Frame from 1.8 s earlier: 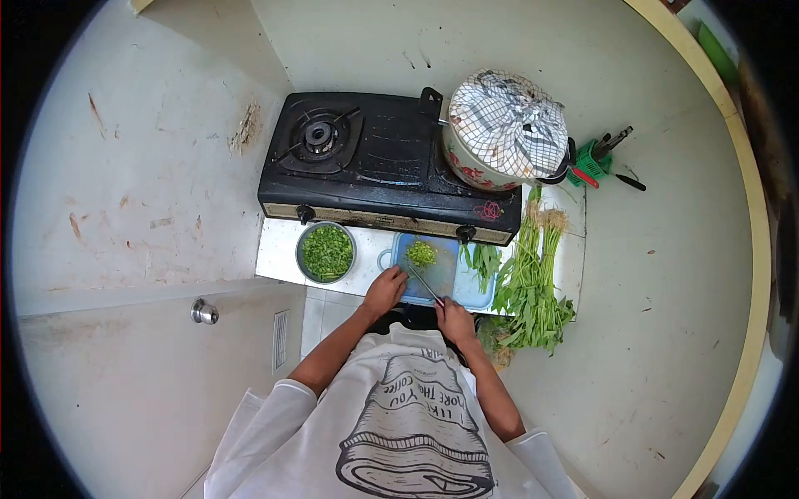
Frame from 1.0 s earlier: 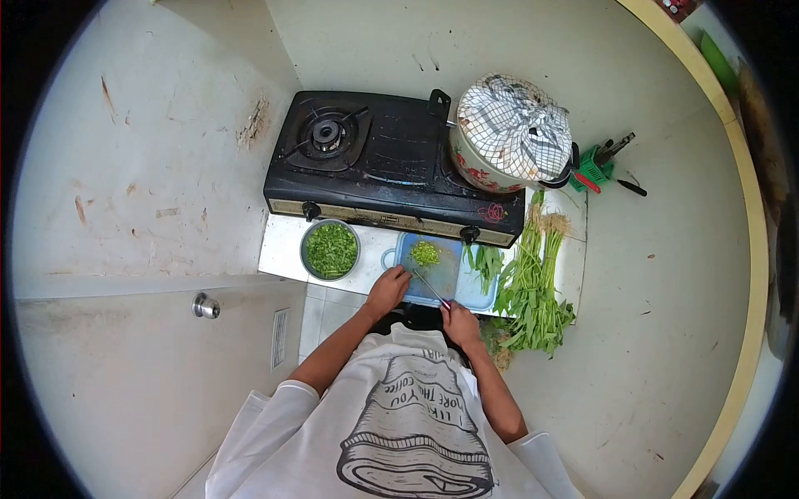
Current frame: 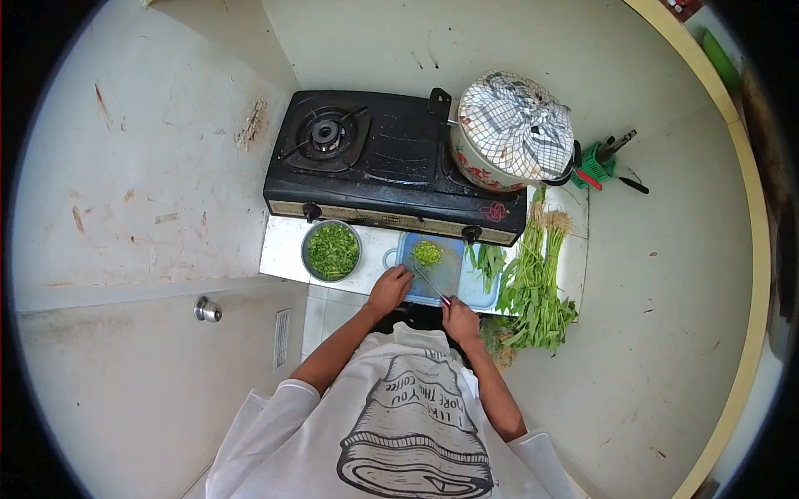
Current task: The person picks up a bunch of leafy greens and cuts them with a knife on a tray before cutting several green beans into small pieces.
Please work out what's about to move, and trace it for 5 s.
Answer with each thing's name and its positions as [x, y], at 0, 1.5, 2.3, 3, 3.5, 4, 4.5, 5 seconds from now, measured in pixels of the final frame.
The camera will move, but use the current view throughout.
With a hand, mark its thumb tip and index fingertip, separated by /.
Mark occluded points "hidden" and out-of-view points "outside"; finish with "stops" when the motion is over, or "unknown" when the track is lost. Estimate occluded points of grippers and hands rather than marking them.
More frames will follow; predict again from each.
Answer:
right hand: [443, 304]/[451, 305] [444, 306]/[453, 307] [440, 308]/[450, 308] [436, 303]/[446, 305] [426, 305]/[438, 305] stops

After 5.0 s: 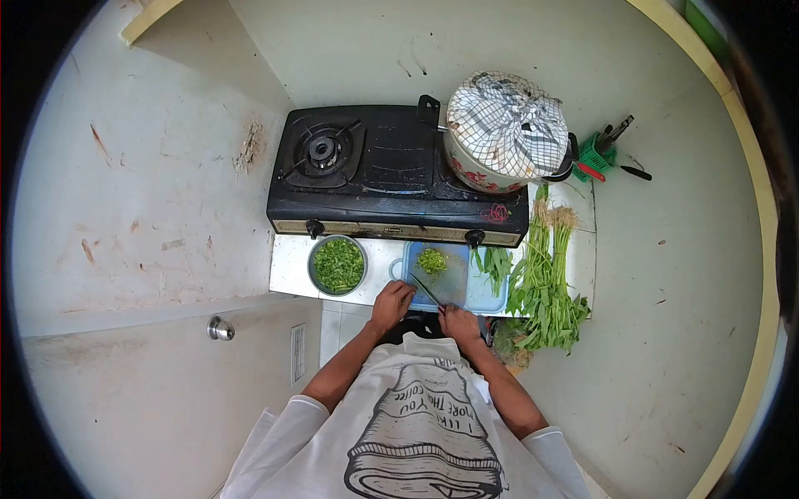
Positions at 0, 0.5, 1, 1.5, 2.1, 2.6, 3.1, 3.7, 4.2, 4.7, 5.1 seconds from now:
knife with dark red handle: [431, 296] [418, 291] [417, 293] [429, 289] [422, 290] [429, 291] [424, 292] [416, 287] [416, 290] [426, 288] [424, 289]
right hand: [438, 314]/[450, 314] [429, 309]/[440, 309] [427, 313]/[440, 313] [436, 305]/[447, 308] [427, 307]/[439, 308] [434, 307]/[446, 309] [428, 308]/[441, 311] [422, 305]/[434, 307] [424, 310]/[436, 312] stops

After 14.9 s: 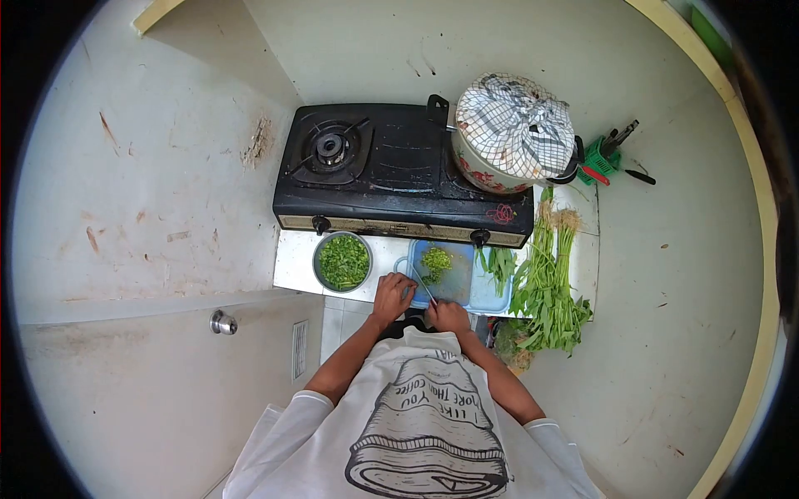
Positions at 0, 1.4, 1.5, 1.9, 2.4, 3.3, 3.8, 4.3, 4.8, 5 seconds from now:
knife with dark red handle: [427, 289] [426, 295] [427, 296] [441, 280] [460, 288] [532, 311] stops
few long green leaves: [498, 266] [498, 266] [498, 266] [498, 266] [498, 266] [495, 265] [494, 265] [489, 264] [481, 263] [481, 261]
left hand: [413, 289]/[413, 285] [413, 287]/[403, 280] [412, 287]/[403, 279] [410, 286]/[405, 271] [436, 286]/[436, 260] [498, 287]/[506, 280] [500, 286]/[497, 281] [499, 278]/[492, 278] [491, 277]/[485, 280] [492, 276]/[487, 278]
right hand: [428, 305]/[438, 311] [431, 312]/[444, 312] [434, 310]/[446, 311] [449, 297]/[459, 298] [466, 301]/[474, 300] [532, 330]/[528, 337] stops

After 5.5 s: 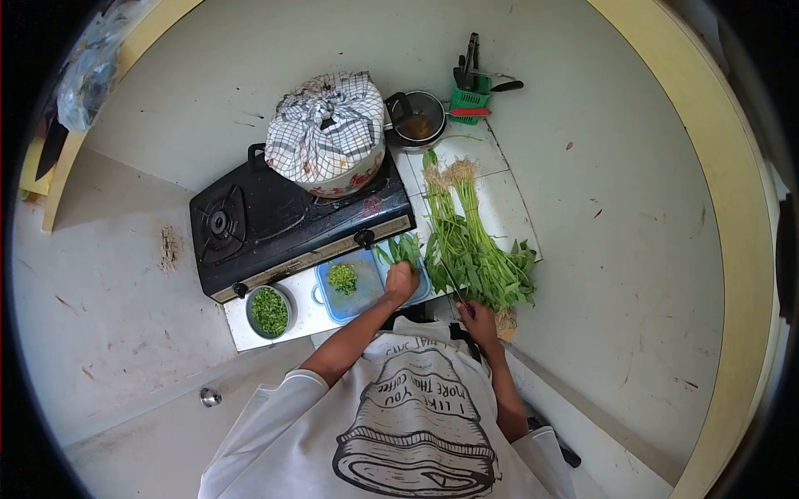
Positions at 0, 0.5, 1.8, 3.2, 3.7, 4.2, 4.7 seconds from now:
knife with dark red handle: [454, 286] [455, 286] [441, 270] [329, 270] [324, 262] [362, 287] [370, 306]
few long green leaves: [402, 254] [402, 261] [429, 269] [333, 315] [328, 315] [345, 307] [337, 309]
left hand: [415, 269]/[411, 276] [412, 274]/[412, 279] [393, 270]/[383, 256] [331, 316]/[336, 314] [322, 315]/[326, 315] [336, 316]/[337, 313] [332, 316]/[330, 311]
right hand: [459, 304]/[465, 311] [459, 304]/[465, 309] [432, 293]/[436, 292] [332, 304]/[336, 296] [329, 295]/[334, 286] [372, 304]/[382, 300] [378, 317]/[389, 314]

